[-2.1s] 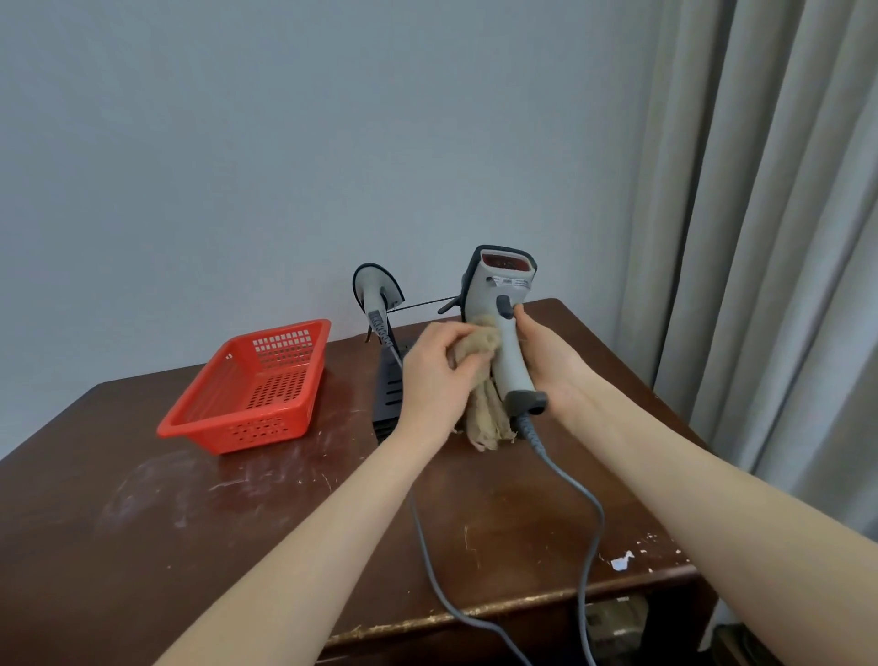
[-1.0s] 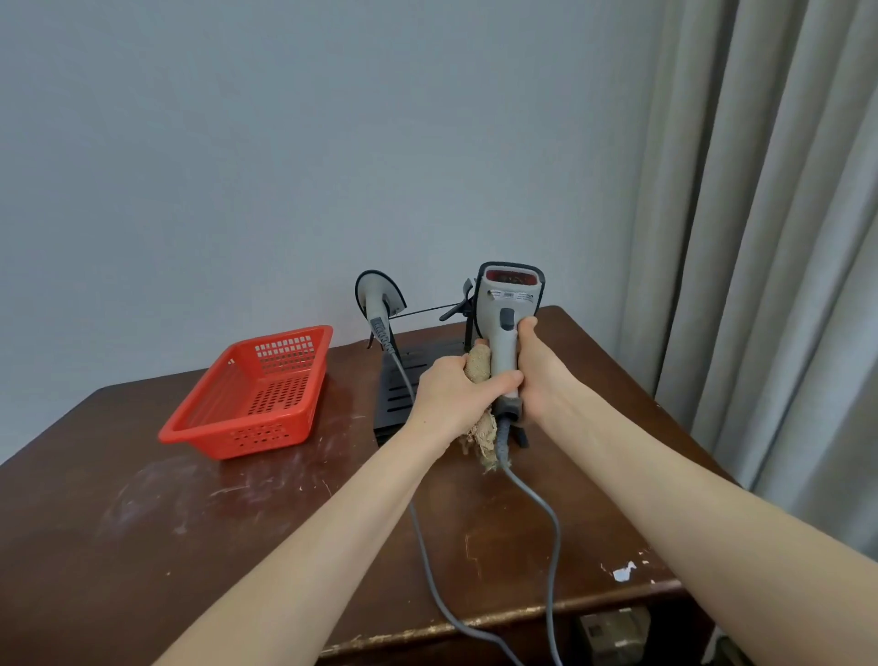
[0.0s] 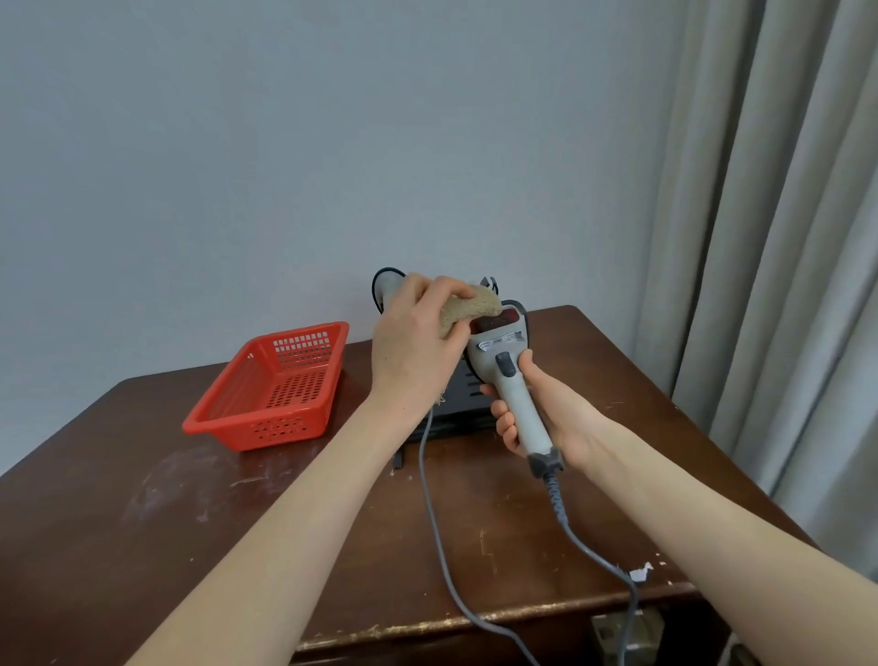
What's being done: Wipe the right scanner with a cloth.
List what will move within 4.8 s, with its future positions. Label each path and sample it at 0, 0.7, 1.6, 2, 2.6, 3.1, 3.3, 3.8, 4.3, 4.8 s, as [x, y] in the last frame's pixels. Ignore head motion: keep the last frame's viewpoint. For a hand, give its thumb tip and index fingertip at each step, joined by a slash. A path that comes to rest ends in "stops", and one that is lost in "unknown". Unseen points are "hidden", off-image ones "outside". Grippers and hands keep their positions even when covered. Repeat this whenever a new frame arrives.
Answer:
gray corded barcode scanner: [508, 378] [505, 384] [505, 375] [505, 379] [507, 381] [524, 358] [510, 354] [494, 360] [473, 371] [474, 386]
frayed beige cloth: [464, 313] [479, 340] [458, 405] [457, 404] [484, 391] [443, 379] [476, 407] [477, 420] [521, 388] [518, 398]
left hand: [460, 316]/[467, 293] [464, 342]/[474, 329] [472, 307]/[466, 309] [475, 312]/[473, 313] [488, 310]/[489, 304] [425, 341]/[426, 329] [450, 387]/[472, 376] [505, 353]/[496, 385] [493, 358]/[492, 373] [490, 371]/[494, 383]
right hand: [518, 347]/[482, 393] [511, 353]/[484, 401] [511, 343]/[488, 392] [509, 347]/[486, 397] [506, 344]/[488, 395] [533, 341]/[483, 374] [519, 333]/[484, 374] [495, 337]/[470, 383] [502, 360]/[501, 382] [494, 368]/[492, 374]

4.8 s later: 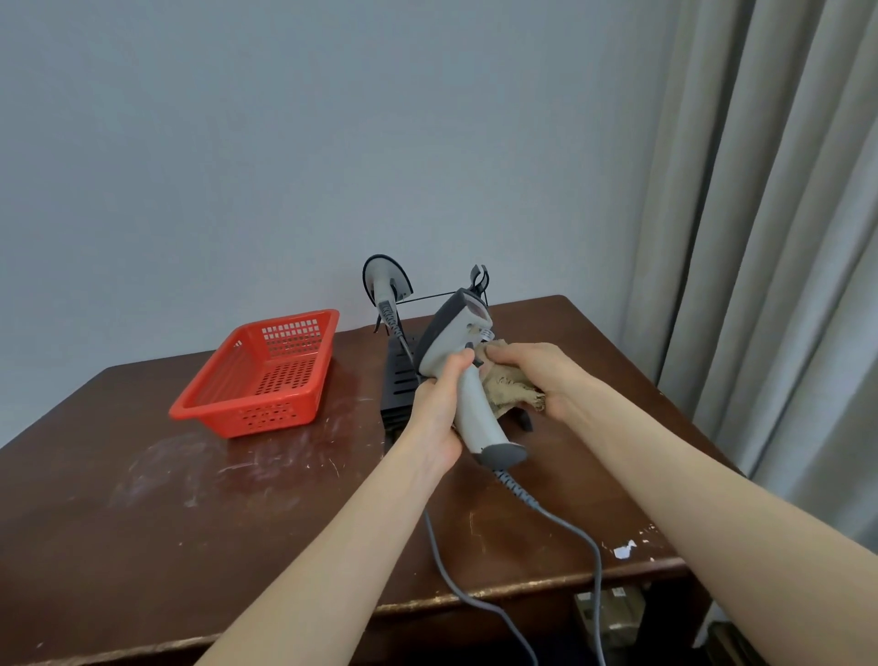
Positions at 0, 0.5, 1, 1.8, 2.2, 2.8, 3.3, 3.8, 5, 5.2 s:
gray corded barcode scanner: [464, 371] [456, 383] [462, 386] [477, 379] [469, 382] [475, 381] [480, 385] [478, 381] [465, 391] [468, 392]
frayed beige cloth: [508, 383] [505, 361] [494, 328] [523, 366] [545, 347] [516, 355] [528, 359] [517, 351] [562, 419] [551, 414]
left hand: [480, 356]/[483, 368] [462, 354]/[475, 375] [433, 347]/[484, 388] [455, 341]/[500, 384] [439, 344]/[487, 385] [451, 344]/[500, 391] [457, 345]/[500, 391] [459, 340]/[502, 384] [438, 351]/[482, 393] [440, 352]/[482, 395]
right hand: [484, 353]/[482, 359] [487, 326]/[479, 309] [497, 323]/[476, 316] [486, 309]/[470, 307] [537, 295]/[513, 293] [477, 312]/[473, 309] [500, 306]/[497, 305] [481, 310]/[487, 312] [537, 370]/[574, 392] [531, 385]/[562, 401]

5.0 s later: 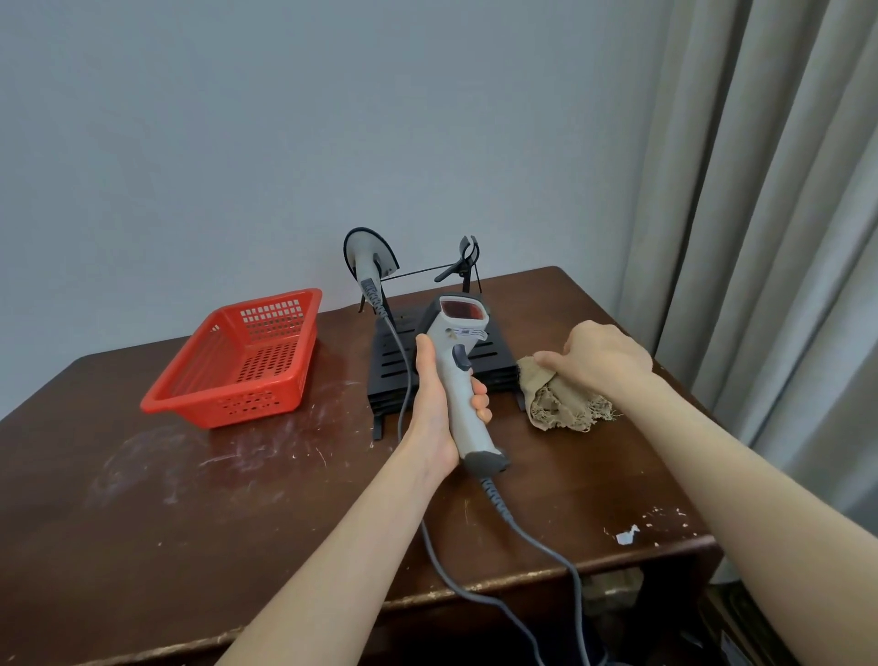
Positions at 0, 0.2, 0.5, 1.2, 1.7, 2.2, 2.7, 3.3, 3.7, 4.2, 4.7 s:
frayed beige cloth: [560, 398] [547, 393] [541, 360] [512, 360] [506, 341] [521, 353] [527, 359] [519, 365] [538, 386] [518, 386] [539, 382]
left hand: [426, 331]/[474, 375] [428, 332]/[475, 377] [434, 330]/[481, 377] [442, 325]/[500, 369] [442, 323]/[495, 368] [449, 329]/[494, 376] [434, 331]/[488, 377] [438, 327]/[490, 386] [440, 331]/[488, 380] [433, 324]/[493, 371] [436, 322]/[488, 369]
right hand: [532, 347]/[572, 370] [526, 364]/[559, 379] [538, 332]/[540, 329] [483, 294]/[471, 305] [466, 295]/[464, 307] [493, 302]/[470, 305] [493, 290]/[499, 307] [462, 304]/[452, 304] [519, 301]/[489, 311] [468, 304]/[445, 293] [493, 292]/[473, 287]

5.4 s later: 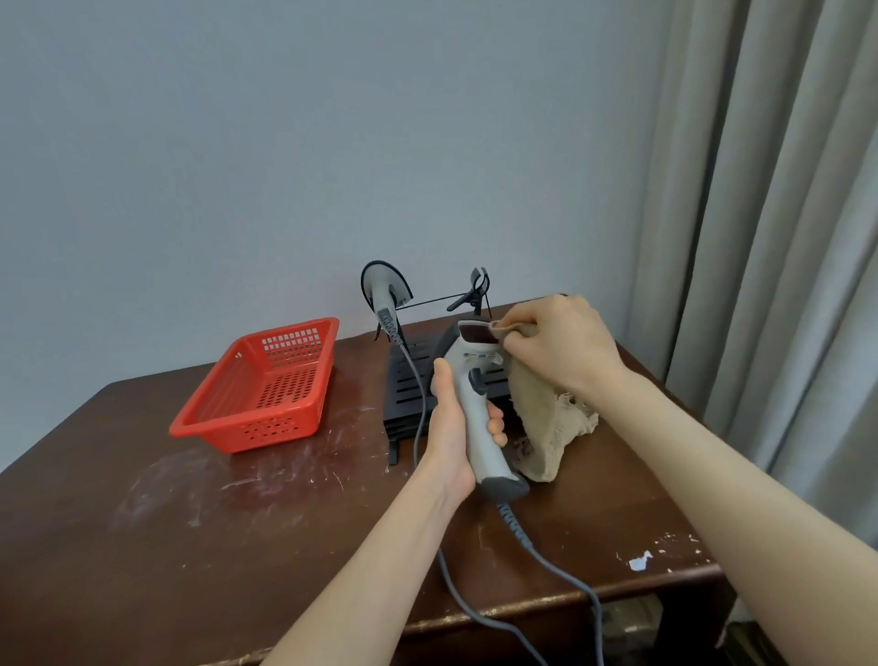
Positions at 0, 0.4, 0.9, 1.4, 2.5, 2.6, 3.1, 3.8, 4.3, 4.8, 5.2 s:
frayed beige cloth: [546, 411] [539, 414] [535, 415] [539, 418] [547, 412] [546, 412] [551, 413] [564, 411] [555, 423] [564, 420] [553, 426]
left hand: [447, 353]/[495, 397] [451, 353]/[502, 401] [460, 358]/[508, 409] [459, 359]/[500, 411] [456, 358]/[499, 404] [456, 357]/[500, 404] [471, 356]/[506, 415] [461, 354]/[503, 401] [463, 360]/[503, 411] [454, 362]/[494, 402] [461, 365]/[500, 413]
right hand: [513, 330]/[487, 327] [499, 343]/[475, 340] [487, 335]/[470, 329] [514, 350]/[495, 343] [515, 337]/[499, 343] [514, 338]/[500, 335] [534, 345]/[512, 339] [540, 335]/[545, 340] [508, 346]/[499, 349] [565, 331]/[545, 335] [525, 344]/[505, 346]

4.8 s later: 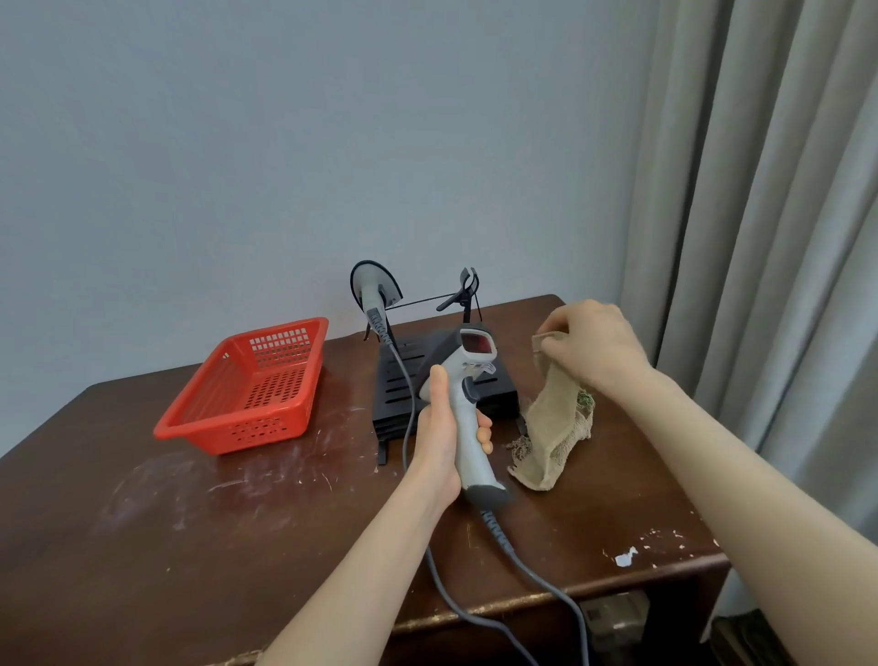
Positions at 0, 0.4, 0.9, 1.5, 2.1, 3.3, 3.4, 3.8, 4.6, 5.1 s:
frayed beige cloth: [553, 419] [542, 425] [543, 417] [532, 419] [530, 407] [526, 410] [521, 406] [523, 414] [525, 399] [538, 398]
right hand: [554, 331]/[534, 335] [514, 344]/[495, 346] [526, 334]/[514, 346] [481, 328]/[475, 323] [478, 348]/[472, 354] [506, 323]/[499, 318] [502, 318]/[502, 318] [504, 347]/[489, 330] [542, 313]/[529, 304] [545, 311]/[555, 334]

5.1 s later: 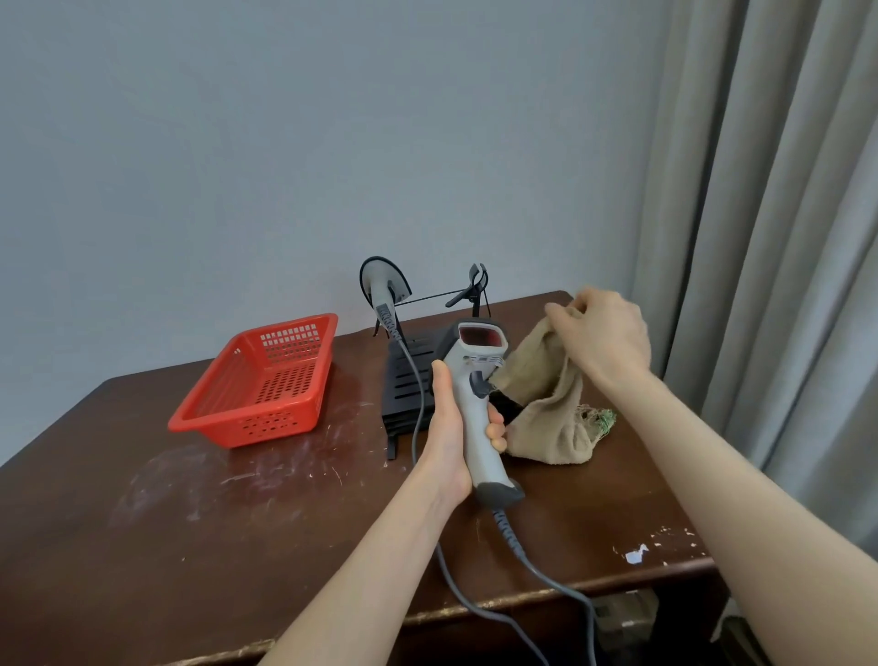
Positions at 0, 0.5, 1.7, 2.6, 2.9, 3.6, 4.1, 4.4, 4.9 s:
frayed beige cloth: [549, 394] [541, 401] [536, 407] [543, 415] [546, 417] [545, 418] [551, 417] [546, 415] [546, 401]
left hand: [444, 359]/[495, 400] [445, 354]/[496, 399] [458, 354]/[504, 406] [455, 360]/[496, 415] [454, 354]/[498, 407] [461, 362]/[499, 409] [466, 365]/[506, 416] [447, 359]/[495, 403] [444, 361]/[499, 406]
right hand: [556, 306]/[566, 329] [517, 325]/[521, 339] [499, 337]/[476, 336] [509, 348]/[501, 333] [514, 354]/[489, 331] [506, 352]/[508, 348] [522, 357]/[515, 346] [533, 362]/[537, 361] [513, 325]/[508, 332]

